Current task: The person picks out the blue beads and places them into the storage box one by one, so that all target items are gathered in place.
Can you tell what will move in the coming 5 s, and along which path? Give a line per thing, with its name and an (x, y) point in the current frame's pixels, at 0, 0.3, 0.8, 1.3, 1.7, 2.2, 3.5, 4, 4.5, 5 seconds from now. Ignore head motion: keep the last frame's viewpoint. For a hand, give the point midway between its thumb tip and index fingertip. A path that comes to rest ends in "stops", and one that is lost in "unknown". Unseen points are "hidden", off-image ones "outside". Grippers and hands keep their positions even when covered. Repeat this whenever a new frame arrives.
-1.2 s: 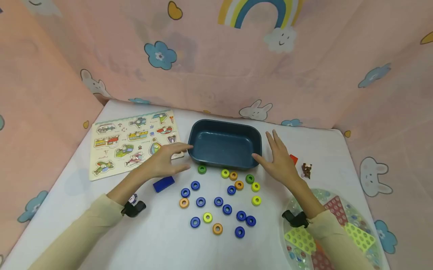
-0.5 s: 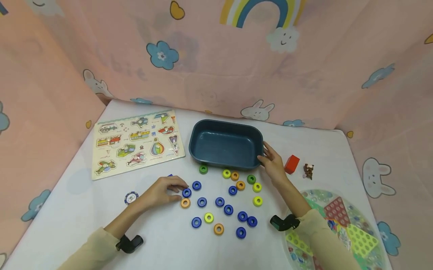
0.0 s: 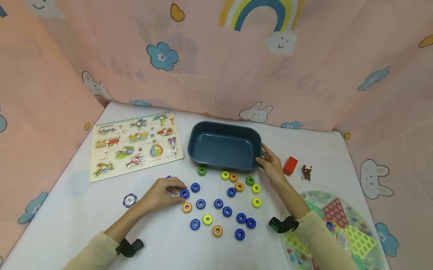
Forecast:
blue ring bead: (185, 194) (185, 177) (206, 138) (220, 136) (220, 142) stops
blue ring bead: (196, 187) (196, 187) (196, 187) (196, 187) (196, 187) (196, 187) (196, 188) (206, 160) (221, 139) (228, 141)
left hand: (186, 195) (187, 179) (207, 141) (220, 138) (221, 143) (220, 145) (199, 189) (208, 162) (222, 141) (230, 142)

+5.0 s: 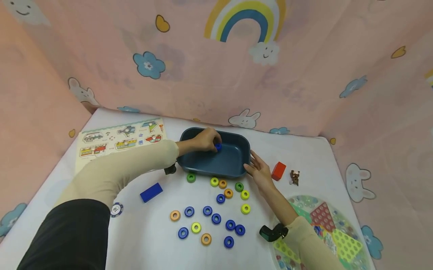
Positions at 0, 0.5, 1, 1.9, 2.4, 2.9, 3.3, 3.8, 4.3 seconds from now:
blue ring bead: (189, 211) (189, 211) (189, 211) (191, 209) (202, 174) (222, 147) (228, 144) (229, 149) (229, 150)
left hand: (220, 147) (218, 148) (201, 176) (192, 211) (205, 176) (223, 148) (229, 146) (230, 149) (218, 178)

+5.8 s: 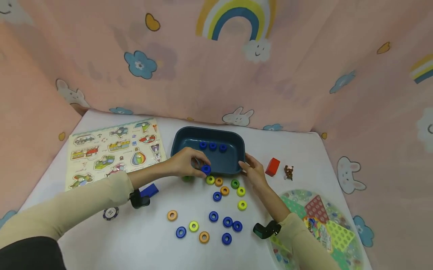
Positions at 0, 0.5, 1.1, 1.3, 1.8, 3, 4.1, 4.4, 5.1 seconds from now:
blue ring bead: (206, 170) (215, 147) (220, 147) stops
blue ring bead: (217, 197) (217, 197) (217, 197) (217, 197) (217, 197) (216, 193) (209, 141) (206, 153) hidden
left hand: (209, 173) (217, 149) (222, 147) (222, 150) (227, 188) (220, 197) (211, 144) (211, 143) (219, 179)

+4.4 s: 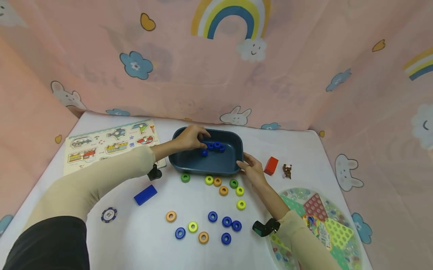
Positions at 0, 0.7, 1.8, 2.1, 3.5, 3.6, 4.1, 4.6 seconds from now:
blue ring bead: (204, 153) hidden (203, 163) stops
blue ring bead: (212, 217) (212, 217) (217, 200) (216, 167) (193, 155) stops
left hand: (209, 143) (217, 179) (218, 202) (218, 170) (203, 162) (200, 170) (186, 226) (182, 242)

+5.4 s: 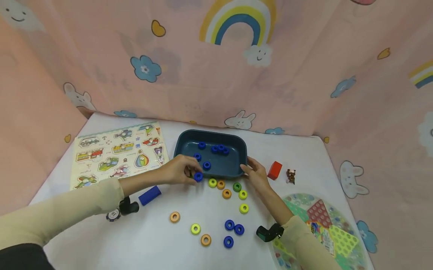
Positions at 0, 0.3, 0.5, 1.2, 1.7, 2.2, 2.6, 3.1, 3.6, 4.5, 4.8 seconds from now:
blue ring bead: (198, 177) (206, 151) (207, 147) (210, 155) (213, 161) stops
blue ring bead: (229, 225) (229, 225) (229, 225) (229, 225) (229, 225) (230, 230) (231, 220) (225, 176) (214, 148) (206, 151) (203, 151)
left hand: (200, 180) (207, 154) (209, 150) (217, 166) (232, 213) (233, 233) (234, 223) (228, 178) (216, 149) (225, 168) (237, 202)

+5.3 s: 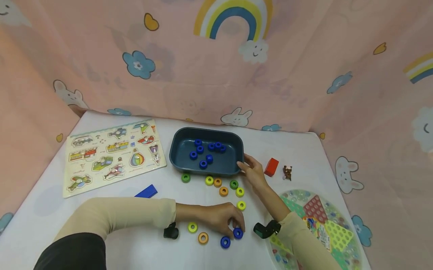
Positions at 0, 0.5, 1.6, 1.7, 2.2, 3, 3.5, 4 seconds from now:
blue ring bead: (237, 233) (238, 224) (208, 148) (209, 155) (225, 168) stops
left hand: (240, 236) (240, 227) (210, 147) (208, 145) (180, 136) (176, 143) stops
right hand: (241, 158) (240, 158) (241, 158) (241, 158) (241, 158) (237, 194) (224, 242) (223, 243)

